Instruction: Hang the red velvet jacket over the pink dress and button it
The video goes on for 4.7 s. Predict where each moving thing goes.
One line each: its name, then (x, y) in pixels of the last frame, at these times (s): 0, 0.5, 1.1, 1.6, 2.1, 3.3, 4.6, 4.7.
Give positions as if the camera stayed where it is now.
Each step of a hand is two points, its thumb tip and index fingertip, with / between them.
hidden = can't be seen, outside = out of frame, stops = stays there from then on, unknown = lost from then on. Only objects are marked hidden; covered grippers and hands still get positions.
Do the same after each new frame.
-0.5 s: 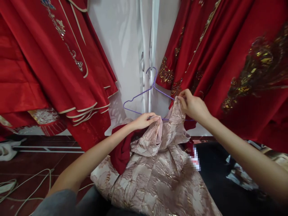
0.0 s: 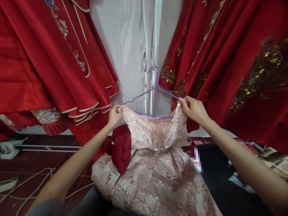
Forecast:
pink brocade dress: (156, 162) (156, 161) (156, 162) (156, 161) (156, 162) (155, 160) (153, 174) (153, 174)
red velvet jacket: (122, 149) (122, 149) (122, 149) (122, 149) (122, 149) (138, 99) (152, 106) (153, 107)
purple wire hanger: (154, 96) (155, 96) (155, 96) (156, 95) (155, 97) (155, 95) (155, 88) (155, 88)
left hand: (124, 107)/(123, 107) (121, 110)/(120, 111) (119, 110)/(119, 111) (120, 110)/(119, 111) (130, 100)/(130, 100) (131, 81)/(129, 81) (116, 86)/(115, 86) (114, 88)/(113, 89)
right hand: (180, 100)/(182, 105) (180, 100)/(182, 105) (180, 100)/(182, 104) (180, 100)/(182, 103) (177, 101)/(181, 107) (173, 98)/(173, 104) (208, 106)/(196, 101) (212, 107)/(199, 101)

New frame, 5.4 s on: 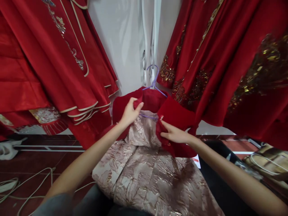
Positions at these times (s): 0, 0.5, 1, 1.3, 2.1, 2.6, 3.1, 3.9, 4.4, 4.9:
red velvet jacket: (164, 117) (161, 121) (159, 118) (158, 118) (157, 120) (157, 120) (157, 120) (157, 121) stops
left hand: (141, 104)/(138, 102) (147, 117)/(148, 109) (150, 119)/(150, 115) (152, 117)/(152, 115) (154, 119)/(154, 115) (155, 117)/(156, 115) (157, 117)/(158, 116) (158, 130)/(156, 126) (160, 137)/(157, 128) (148, 137)/(147, 133)

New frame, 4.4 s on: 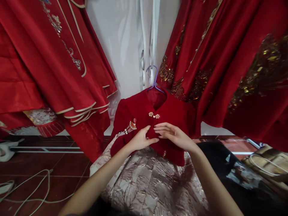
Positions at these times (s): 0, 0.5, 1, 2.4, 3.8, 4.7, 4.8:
left hand: (159, 139)/(156, 128) (147, 138)/(146, 134) (139, 132)/(141, 126) (135, 126)/(136, 122) (138, 148)/(135, 139) (140, 143)/(142, 137) (141, 142)/(142, 137)
right hand: (161, 132)/(157, 127) (149, 137)/(148, 133) (146, 136)/(147, 133) (138, 122)/(141, 120) (156, 135)/(154, 135) (145, 137)/(146, 139) (147, 135)/(149, 137)

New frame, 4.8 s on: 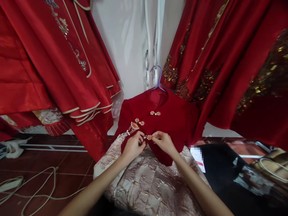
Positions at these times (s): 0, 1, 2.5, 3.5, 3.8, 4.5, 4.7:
left hand: (144, 143)/(145, 138) (144, 141)/(145, 140) (144, 144)/(146, 144) (141, 143)/(142, 142) (137, 135)/(138, 135) (145, 146)/(143, 146) (145, 143)/(144, 144)
right hand: (150, 136)/(152, 137) (149, 138)/(152, 137) (148, 143)/(147, 140) (150, 143)/(149, 141) (161, 131)/(160, 132) (148, 148)/(150, 146) (148, 146)/(150, 145)

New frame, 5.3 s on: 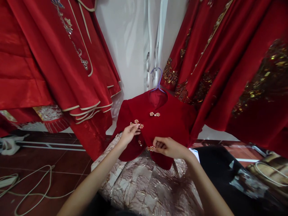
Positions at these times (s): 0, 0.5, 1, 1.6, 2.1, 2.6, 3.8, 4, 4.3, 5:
pink brocade dress: (148, 176) (148, 176) (148, 176) (148, 176) (148, 176) (148, 176) (153, 164) (153, 163) (155, 162) (155, 168)
red velvet jacket: (155, 126) (155, 126) (155, 127) (155, 127) (157, 126) (156, 106) (118, 154) stops
left hand: (140, 125)/(140, 126) (142, 125)/(141, 127) (155, 116)/(155, 114) (157, 114)/(157, 115) (135, 107)/(144, 99) (130, 101)/(133, 96) (120, 129)/(118, 130) (129, 105)/(129, 100) (133, 103)/(133, 101) (132, 119)/(131, 120)
right hand: (153, 150)/(155, 150) (153, 150)/(154, 150) (168, 152)/(164, 146) (170, 144)/(167, 139) (158, 112)/(168, 104) (176, 110)/(182, 103) (178, 103)/(179, 103) (179, 103)/(181, 103) (186, 107)/(186, 105) (199, 129)/(201, 132)

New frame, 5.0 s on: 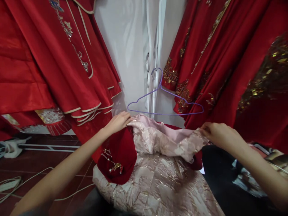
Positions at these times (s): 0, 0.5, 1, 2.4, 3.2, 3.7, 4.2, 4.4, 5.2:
pink brocade dress: (158, 168) (159, 169) (160, 169) (159, 164) (159, 164) (158, 163) stops
red velvet jacket: (119, 155) (119, 155) (119, 155) (119, 155) (119, 155) (119, 153) (154, 103) (153, 104) (157, 106)
left hand: (133, 120)/(132, 121) (169, 124)/(166, 125) (167, 124)/(165, 126) (120, 111)/(121, 111) (126, 103)/(128, 105) (129, 123)/(128, 124) (144, 88)/(145, 88) (142, 90)/(144, 90) (134, 97)/(140, 94)
right hand: (201, 128)/(203, 131) (194, 117)/(193, 118) (218, 119)/(217, 121) (182, 101)/(182, 101) (182, 101)/(181, 102) (182, 101)/(182, 102) (177, 103)/(179, 108) (171, 107)/(171, 107) (178, 98)/(176, 94)

